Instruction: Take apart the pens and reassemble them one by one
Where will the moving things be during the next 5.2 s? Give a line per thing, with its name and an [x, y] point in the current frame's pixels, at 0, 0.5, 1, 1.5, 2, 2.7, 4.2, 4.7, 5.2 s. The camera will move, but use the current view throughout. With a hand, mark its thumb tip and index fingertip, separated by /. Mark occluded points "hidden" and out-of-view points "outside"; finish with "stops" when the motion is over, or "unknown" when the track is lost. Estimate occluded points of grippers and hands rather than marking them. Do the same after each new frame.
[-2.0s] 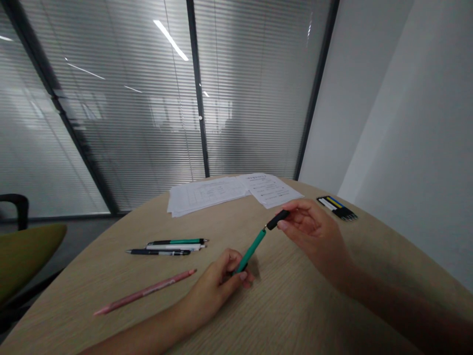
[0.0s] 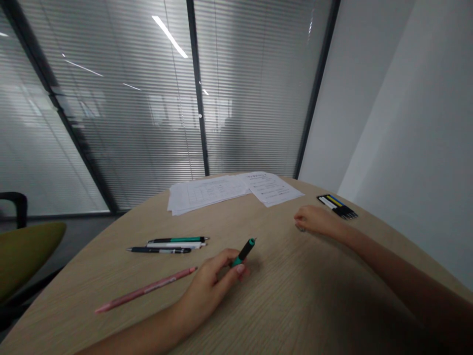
green retractable pen: [236, 262] [236, 266] [239, 269] [242, 276] [242, 277] [244, 282] [242, 272] [243, 274] [249, 288]
black rubber pen grip: [245, 250] [248, 255] [251, 257] [254, 265] [255, 264] [259, 270] [259, 262] [260, 264] [270, 283]
small metal spring: [292, 228] [286, 230] [279, 232] [272, 246] [274, 244] hidden [274, 253] [275, 255] [289, 279]
silver pen tip cone: [302, 230] hidden hidden hidden hidden hidden hidden hidden [294, 277]
left hand: [242, 266]/[246, 272] [244, 271]/[248, 273] [245, 276]/[250, 278] [248, 281]/[252, 285] [249, 282]/[254, 288] [252, 286]/[256, 289] [247, 279]/[248, 282] [248, 282]/[249, 282] [250, 290]/[258, 290]

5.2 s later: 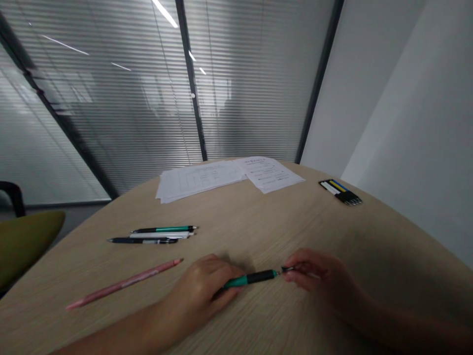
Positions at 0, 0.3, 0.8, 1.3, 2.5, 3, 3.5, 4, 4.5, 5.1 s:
green retractable pen: [236, 282] [237, 280] [240, 284] [242, 286] [246, 287] [247, 291] [248, 293] [249, 294] [249, 295] [251, 311]
black rubber pen grip: [260, 276] [259, 274] [261, 279] [263, 281] [267, 284] [268, 290] [269, 291] [270, 294] [269, 293] [274, 319]
silver pen tip cone: [287, 269] [285, 271] [280, 275] [281, 277] [285, 281] [286, 287] [285, 290] [286, 291] [285, 292] [302, 333]
left hand: [238, 284]/[246, 284] [238, 283]/[246, 283] [240, 284]/[249, 283] [242, 286]/[249, 282] [243, 288]/[252, 284] [243, 291]/[252, 286] [245, 291]/[253, 287] [245, 292]/[254, 288] [243, 291]/[253, 288] [241, 315]/[257, 305]
right hand: [288, 275]/[284, 271] [286, 277]/[282, 273] [284, 278]/[282, 282] [282, 277]/[285, 285] [285, 281]/[276, 276] [285, 289]/[283, 291] [285, 289]/[285, 291] [284, 290]/[289, 296] [286, 293]/[287, 300] [290, 322]/[306, 343]

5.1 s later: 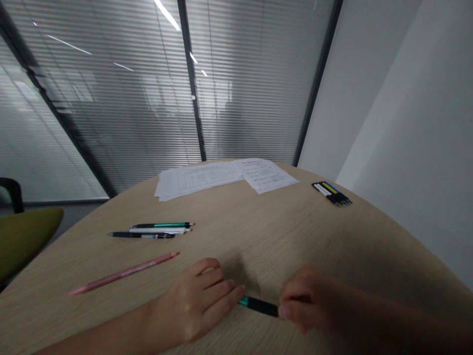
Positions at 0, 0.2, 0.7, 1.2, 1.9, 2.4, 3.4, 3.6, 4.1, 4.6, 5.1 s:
green retractable pen: [241, 300] [245, 315] [249, 327] [291, 223] [312, 223] [332, 227] [334, 225] [334, 225] [336, 225] [322, 231] [305, 212]
black rubber pen grip: [262, 307] [266, 325] [275, 340] [291, 239] [316, 243] [326, 254] [324, 249] [325, 249] [327, 248] [335, 251] hidden
silver pen tip cone: [285, 318] [290, 336] [294, 349] [292, 253] [322, 259] [324, 267] [321, 262] [322, 263] [324, 261] [344, 263] hidden
left hand: [232, 301]/[247, 294] [237, 314]/[249, 306] [238, 325]/[250, 313] [236, 303]/[246, 247] [230, 307]/[248, 253] [229, 300]/[248, 259] stops
right hand: [277, 311]/[291, 331] [278, 319]/[271, 326] [253, 333]/[260, 331] [289, 229]/[285, 214] [304, 211]/[297, 206] [333, 187]/[342, 221] [338, 185]/[344, 218] [337, 186]/[346, 217] [338, 185]/[348, 215] [306, 207]/[307, 217] [306, 215]/[300, 203]

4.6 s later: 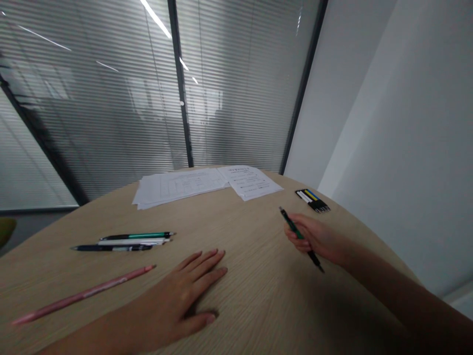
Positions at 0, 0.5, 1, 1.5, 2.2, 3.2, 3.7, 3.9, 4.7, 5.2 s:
green retractable pen: [301, 239] [288, 220] [300, 206] [302, 202] stops
black rubber pen grip: [313, 257] hidden hidden hidden hidden [311, 208] stops
silver pen tip cone: [321, 269] hidden hidden hidden hidden [315, 213] stops
green retractable pen: [138, 237] [138, 237] [138, 237] [138, 237] [138, 237] [138, 237] [138, 237] [138, 237] [149, 235] [198, 224]
silver pen tip cone: [173, 234] [173, 234] [173, 234] [173, 234] [173, 234] [173, 234] [175, 232] [175, 232] [178, 230] [226, 245]
white pen: [134, 242] [134, 242] [134, 242] [134, 242] [134, 242] [134, 242] [134, 242] [134, 242] [138, 257] [125, 253]
black pen: [112, 248] [112, 248] [112, 248] [112, 248] [112, 248] [112, 248] [112, 248] [112, 248] [123, 262] [96, 264]
left hand: [210, 316]/[229, 272] [214, 319]/[229, 273] [213, 322]/[229, 276] [213, 315]/[230, 276] [211, 313]/[230, 276] [214, 322]/[229, 277] [197, 263]/[209, 239] [169, 235]/[177, 233] [143, 234]/[150, 238] [203, 227]/[204, 226]
right hand: [288, 215]/[289, 225] [289, 223]/[284, 211] [302, 208]/[299, 207] [303, 202]/[299, 202] [301, 200]/[301, 198] [270, 268]/[262, 241] [263, 285]/[252, 254] [262, 284]/[251, 253] [260, 285]/[250, 254] [261, 279]/[250, 254]

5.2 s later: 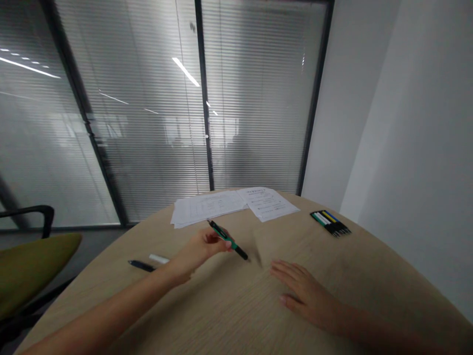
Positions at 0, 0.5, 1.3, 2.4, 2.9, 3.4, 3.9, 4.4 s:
green retractable pen: [228, 240] [250, 257] [256, 256] [257, 257] [256, 254] [255, 253] [254, 252] [248, 244]
silver pen tip cone: [249, 260] hidden hidden hidden hidden [285, 254] [284, 255] [291, 240]
left hand: [229, 243]/[230, 243] [249, 262]/[244, 259] [240, 253]/[236, 269] [241, 252]/[238, 268] [239, 251]/[237, 269] [238, 251]/[236, 267] [238, 249]/[236, 266] [233, 242]/[231, 257]
right hand: [282, 298]/[271, 273] [276, 259]/[278, 274] [285, 256]/[289, 270] [282, 255]/[286, 265] [282, 256]/[283, 260] [280, 257]/[284, 260] [283, 255]/[286, 264] [291, 245]/[292, 247]

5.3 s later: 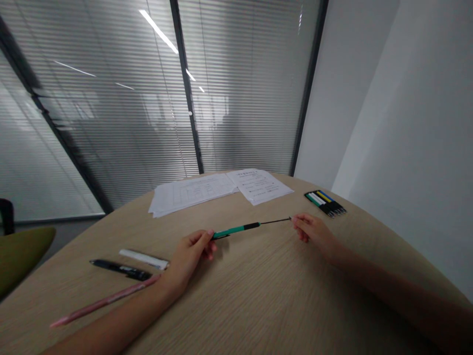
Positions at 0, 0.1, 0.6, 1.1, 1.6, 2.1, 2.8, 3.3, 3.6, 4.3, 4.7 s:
green retractable pen: [232, 231] [233, 231] [236, 236] [256, 263] stops
thin ink refill: [273, 222] [274, 222] [275, 223] [269, 226] [264, 229] [263, 229] [257, 233] [262, 241] [263, 241] [257, 229] [263, 240]
silver pen tip cone: [291, 218] [291, 218] [292, 218] [287, 223] [282, 231] [280, 230] hidden hidden hidden hidden hidden
left hand: [216, 231]/[215, 246] [216, 231]/[216, 246] [219, 235]/[217, 250] [233, 265]/[237, 267] [233, 250]/[236, 256] [247, 229]/[250, 232] [240, 235]/[242, 238] [245, 239]/[249, 243] [246, 239]/[249, 242] [240, 231]/[242, 237] [245, 238]/[249, 242]
right hand: [292, 220]/[294, 227] [293, 219]/[295, 228] [294, 219]/[296, 227] [289, 225]/[288, 227] [284, 231]/[284, 233] [282, 231]/[281, 233] [303, 227]/[302, 230] [281, 245]/[280, 241] [280, 244]/[282, 247] [293, 231]/[295, 232] [280, 243]/[282, 246]

